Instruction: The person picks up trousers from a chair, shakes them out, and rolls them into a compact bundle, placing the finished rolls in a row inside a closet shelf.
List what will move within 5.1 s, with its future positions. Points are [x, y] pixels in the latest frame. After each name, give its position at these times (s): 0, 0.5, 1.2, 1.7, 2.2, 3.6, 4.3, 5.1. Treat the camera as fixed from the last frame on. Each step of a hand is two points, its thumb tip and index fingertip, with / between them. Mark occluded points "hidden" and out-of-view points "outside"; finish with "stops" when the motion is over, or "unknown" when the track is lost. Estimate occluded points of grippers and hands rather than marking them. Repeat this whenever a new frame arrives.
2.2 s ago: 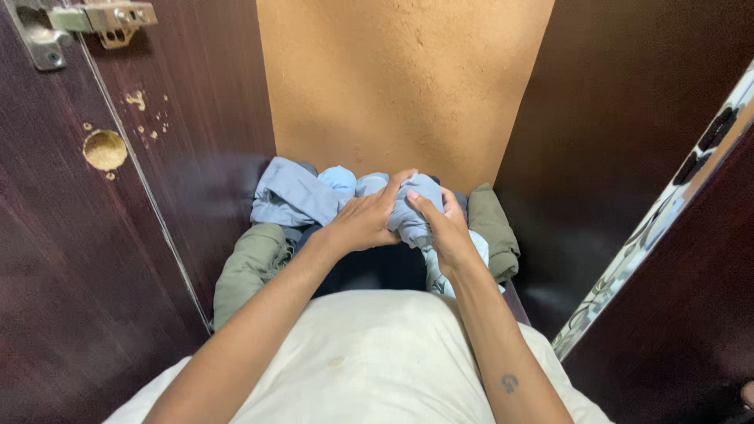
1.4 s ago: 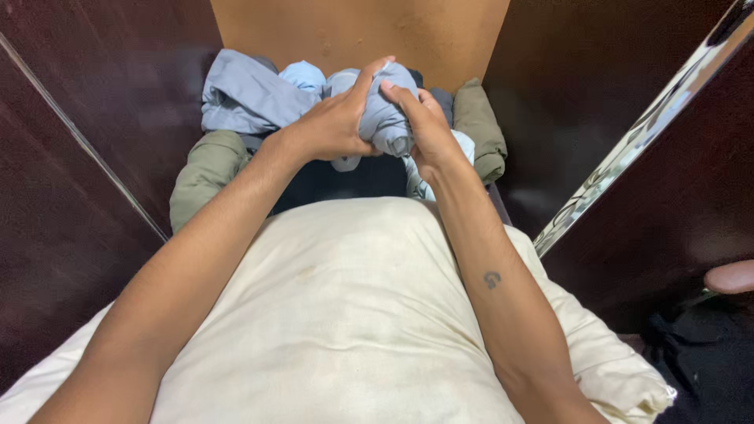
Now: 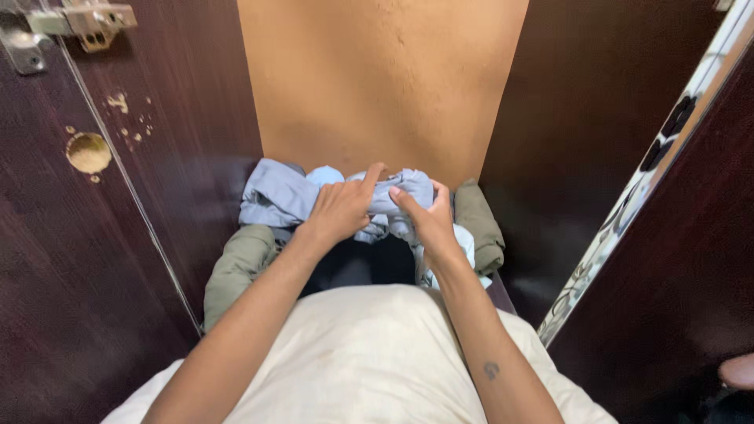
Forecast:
light blue-gray trousers: [391, 198] [396, 202] [386, 199] [397, 193] [397, 204] [386, 198] [372, 209] [392, 196]
left hand: [364, 210]/[380, 166] [369, 211]/[390, 158] [386, 236]/[400, 158] [364, 209]/[396, 156] [389, 250]/[398, 156] [368, 162]/[376, 176] [366, 169]/[363, 173] [366, 161]/[387, 157]
right hand: [397, 193]/[421, 181] [400, 189]/[402, 179] [396, 189]/[395, 181] [401, 189]/[409, 174] [413, 186]/[393, 181] [395, 184]/[405, 169] [380, 189]/[387, 173] [423, 170]/[395, 171]

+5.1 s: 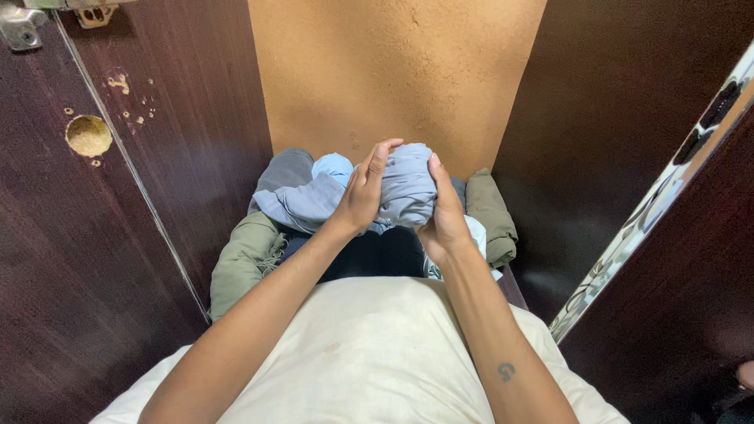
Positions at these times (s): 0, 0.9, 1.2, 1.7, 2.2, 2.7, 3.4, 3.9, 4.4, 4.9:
light blue-gray trousers: [403, 185] [395, 197] [399, 190] [398, 196] [390, 201] [392, 195] [389, 200] [401, 186] [393, 196] [393, 193]
left hand: [377, 148]/[398, 144] [389, 157]/[382, 153] [385, 149]/[393, 152] [391, 156]/[407, 159] [378, 151]/[381, 168] [378, 150]/[386, 159] [380, 161]/[380, 168] [375, 147]/[383, 165] [366, 147]/[373, 169] [373, 152]/[380, 162]
right hand: [436, 158]/[407, 159] [401, 175]/[420, 166] [417, 167]/[432, 165] [421, 166]/[397, 169] [408, 167]/[384, 182] [404, 172]/[412, 160] [394, 173]/[402, 172] [433, 154]/[400, 160] [418, 162]/[409, 175] [407, 171]/[411, 171]

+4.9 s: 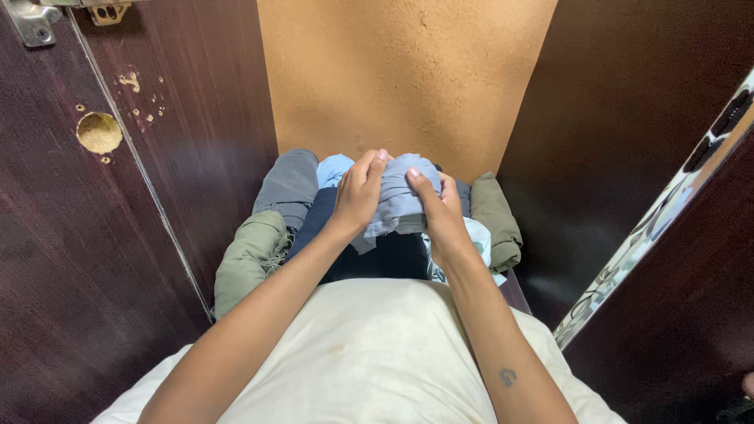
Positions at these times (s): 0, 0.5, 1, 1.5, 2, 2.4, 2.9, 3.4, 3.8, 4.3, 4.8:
light blue-gray trousers: [401, 196] [398, 193] [391, 198] [411, 180] [498, 220] [506, 262] [503, 271] [508, 273] [506, 276] [496, 273] [493, 275]
left hand: [381, 154]/[388, 164] [377, 155]/[402, 163] [376, 156]/[374, 161] [395, 153]/[405, 152] [500, 193]/[473, 200] [524, 223]/[488, 245] [497, 245]/[484, 233] [493, 295]/[488, 248] [486, 292]/[495, 247] [484, 283]/[497, 241] [494, 296]/[498, 249]
right hand: [416, 174]/[419, 174] [435, 167]/[382, 180] [391, 191]/[409, 179] [444, 173]/[410, 189] [523, 201]/[523, 194] [502, 247]/[527, 232] [494, 257]/[516, 255] [511, 258]/[526, 249] [506, 268]/[522, 261] [518, 268]/[519, 266] [512, 273]/[512, 271]

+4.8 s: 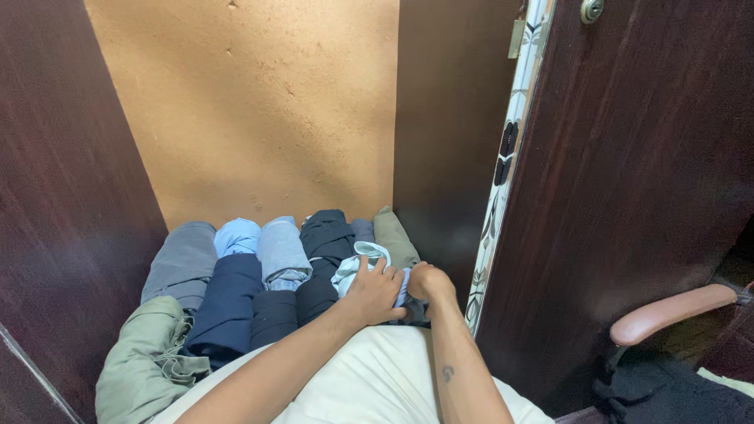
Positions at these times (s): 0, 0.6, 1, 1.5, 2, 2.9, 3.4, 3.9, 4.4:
black trousers: [677, 391] [677, 391] [677, 391] [677, 391] outside outside outside outside outside
left hand: [405, 315]/[399, 271] [400, 311]/[403, 266] [421, 298]/[408, 284] [575, 371]/[559, 343] outside/[708, 390] outside/[746, 394] [744, 402]/outside outside outside/[746, 134]
right hand: [419, 289]/[420, 286] [409, 287]/[406, 284] [435, 297]/[438, 302] [588, 355]/[593, 368] [716, 406]/[721, 387] outside outside outside outside

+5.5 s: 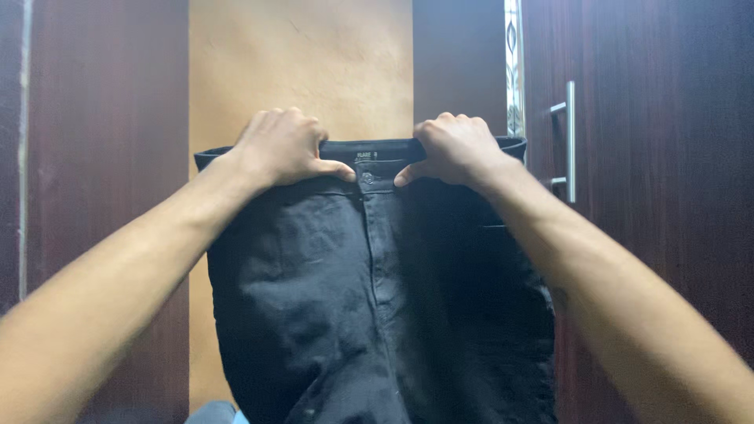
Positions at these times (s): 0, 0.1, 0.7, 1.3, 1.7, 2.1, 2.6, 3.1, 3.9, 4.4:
black trousers: [379, 289] [378, 283] [344, 250] [323, 273] [321, 282] [333, 290] [307, 330] [300, 350] [341, 359] outside
left hand: [351, 186]/[308, 155] [346, 184]/[312, 151] [317, 174]/[268, 146] [340, 159]/[328, 148] [343, 151]/[332, 147] [334, 179]/[311, 153] [269, 221]/[269, 208] [247, 241]/[246, 228] [208, 285]/[204, 290] outside
right hand: [399, 190]/[436, 153] [398, 181]/[436, 153] [395, 178]/[419, 159] [368, 151]/[365, 156] [371, 145]/[360, 153] [366, 137]/[365, 156] [375, 313]/[380, 354] [363, 399]/outside [417, 295]/[416, 283] outside

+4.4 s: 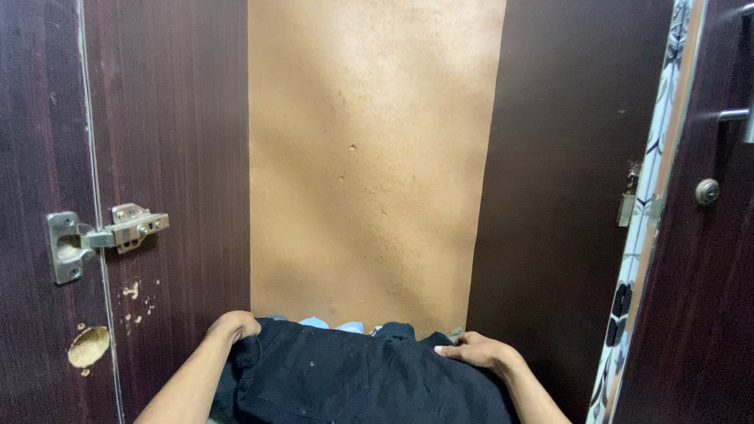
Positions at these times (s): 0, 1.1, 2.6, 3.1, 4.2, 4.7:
black trousers: [365, 377] [360, 389] [359, 391] [358, 385] [359, 389] [358, 393]
left hand: [247, 334]/[248, 328] [422, 386]/[412, 353] [438, 402]/[438, 339] [440, 395]/[442, 323] [323, 364]/[309, 357] outside/[440, 385]
right hand: [436, 350]/[453, 344] [448, 368]/[465, 358] [462, 346]/[472, 312] [521, 304]/[498, 303] [451, 369]/[471, 347] [472, 420]/[474, 411]

